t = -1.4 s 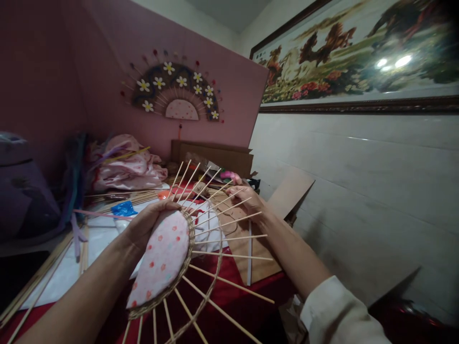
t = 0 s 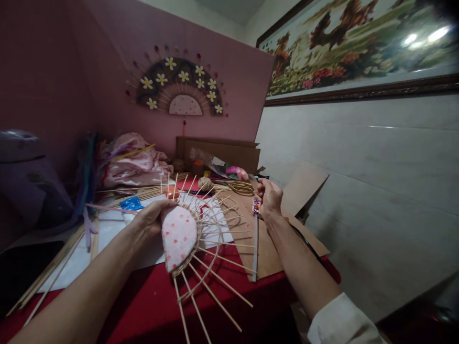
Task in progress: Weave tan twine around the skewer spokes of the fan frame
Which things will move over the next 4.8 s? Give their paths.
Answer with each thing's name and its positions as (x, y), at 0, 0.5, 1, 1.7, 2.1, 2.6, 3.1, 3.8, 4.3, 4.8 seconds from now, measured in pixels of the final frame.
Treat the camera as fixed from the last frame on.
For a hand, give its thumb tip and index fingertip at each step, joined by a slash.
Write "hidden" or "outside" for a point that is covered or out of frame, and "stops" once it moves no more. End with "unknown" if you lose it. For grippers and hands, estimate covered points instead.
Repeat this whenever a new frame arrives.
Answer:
fan frame with skewer spokes and pink dotted center: (189, 247) (190, 247) (194, 256) stops
tan twine strand: (237, 191) (230, 197) (225, 207) (230, 201) (224, 207) (219, 203) (221, 208) stops
left hand: (180, 206)/(178, 199) (176, 199)/(168, 192) (222, 211)/(226, 206) (231, 207)/(233, 204) (224, 211)/(224, 210) (214, 204)/(212, 207) (222, 208)/(221, 210) (223, 207)/(224, 213) (224, 207)/(224, 211) (222, 210)/(225, 208)
right hand: (261, 179)/(260, 180) (235, 191)/(237, 192) (222, 207)/(227, 209) (227, 204)/(230, 209) (222, 207)/(228, 210) (223, 201)/(229, 206) (222, 206)/(224, 211) stops

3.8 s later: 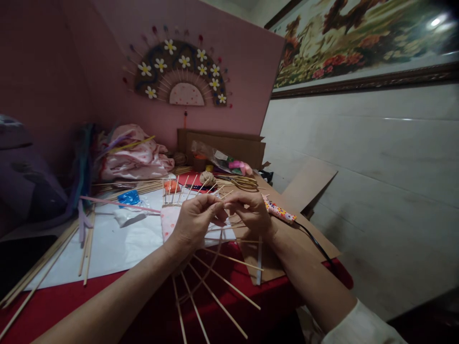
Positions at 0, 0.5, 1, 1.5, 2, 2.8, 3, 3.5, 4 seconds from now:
tan twine strand: (223, 203) (224, 203) (227, 204) (224, 206) (226, 207) (231, 208) (229, 209) (230, 204) (232, 206)
left hand: (226, 203)/(226, 210) (226, 203)/(226, 208) (225, 206)/(227, 204) (224, 205)/(224, 208) (228, 207)/(229, 207) (231, 214)/(233, 213) (229, 215)/(230, 216) (228, 206)/(228, 209) (233, 211)/(231, 212)
right hand: (226, 205)/(223, 208) (226, 205)/(226, 205) (227, 204)/(226, 205) (225, 208)/(225, 210) (225, 209)/(226, 212) (227, 211)/(229, 212) (225, 212)/(228, 212) (234, 198)/(232, 204) (229, 204)/(229, 208)

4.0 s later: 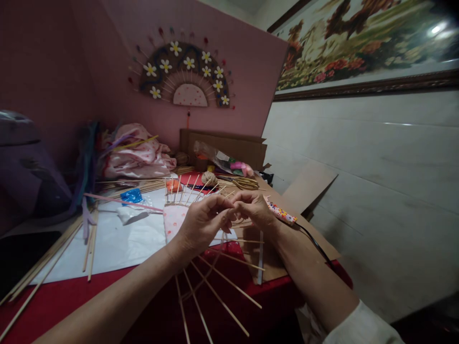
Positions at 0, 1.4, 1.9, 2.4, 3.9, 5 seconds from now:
tan twine strand: (235, 205) (230, 198) (232, 199) (234, 199) (233, 189) (236, 208)
left hand: (236, 211)/(234, 212) (222, 195)/(217, 209) unknown
right hand: (232, 204)/(232, 208) (244, 185)/(236, 199) (243, 185)/(237, 199) (241, 186)/(237, 199) (254, 177)/(250, 180) (243, 213)/(239, 214)

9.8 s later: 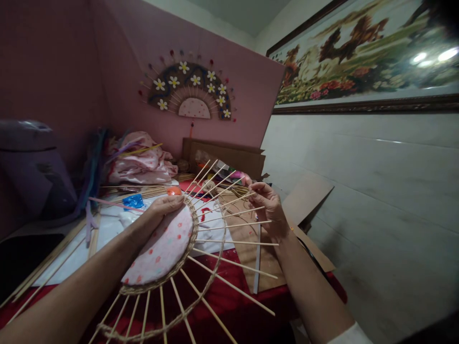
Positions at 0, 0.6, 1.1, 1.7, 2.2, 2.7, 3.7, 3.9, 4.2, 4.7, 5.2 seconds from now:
fan frame with skewer spokes and pink dotted center: (178, 251) (179, 256) (180, 259) (182, 264) (183, 266) (183, 268) (195, 299) (194, 298) (196, 297) (191, 292) (191, 291)
tan twine strand: (235, 196) (236, 194) (237, 196) (237, 198) (238, 200) (227, 205) (219, 208) (218, 208) (216, 207) (211, 212) (215, 213)
left hand: (189, 202)/(188, 208) (195, 208)/(195, 213) (197, 211)/(194, 219) (198, 213)/(198, 221) (199, 215)/(196, 223) (198, 211)/(198, 218) (212, 236)/(220, 229) (213, 229)/(223, 226) (213, 231)/(222, 225) (207, 224)/(216, 220) (206, 223)/(212, 219)
right hand: (252, 194)/(254, 188) (252, 192)/(255, 188) (255, 190)/(257, 187) (251, 191)/(255, 188) (257, 188)/(261, 186) (233, 205)/(233, 203) (218, 202)/(219, 204) (216, 202)/(217, 203) (213, 205)/(213, 207) (219, 219)/(213, 213) (222, 216)/(222, 216)

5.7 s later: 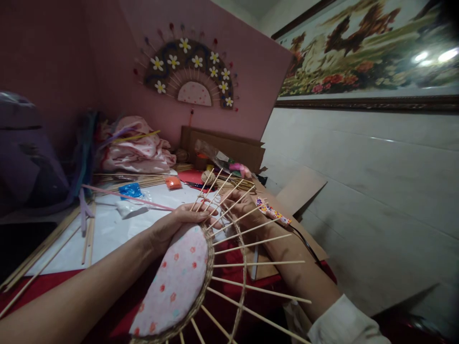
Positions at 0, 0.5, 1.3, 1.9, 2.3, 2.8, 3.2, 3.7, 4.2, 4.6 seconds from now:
fan frame with skewer spokes and pink dotted center: (197, 283) (198, 282) (199, 281) (198, 274) (194, 271) (191, 266) (191, 266) (194, 272) stops
tan twine strand: (219, 202) (217, 201) (213, 204) (220, 191) (232, 193) (232, 193) (232, 193) (232, 193) hidden hidden
floral patterned hot glue gun: (273, 212) (273, 212) (273, 212) (273, 212) (272, 208) (268, 205) (300, 188) (264, 196) (242, 196) (239, 196)
left hand: (210, 214)/(216, 212) (211, 214)/(216, 213) (210, 216)/(220, 208) (204, 209)/(213, 200) (201, 203)/(209, 194) (197, 201)/(205, 191) (196, 201)/(206, 191) (203, 205)/(211, 195) (203, 207)/(210, 198) (203, 209)/(210, 197)
right hand: (223, 202)/(224, 205) (221, 203)/(222, 203) (217, 207)/(220, 207) (223, 194)/(223, 197) (269, 203)/(266, 200) (271, 214)/(264, 202) (295, 197)/(293, 196) (258, 218)/(262, 229) (235, 216)/(252, 233) (235, 215)/(253, 232)

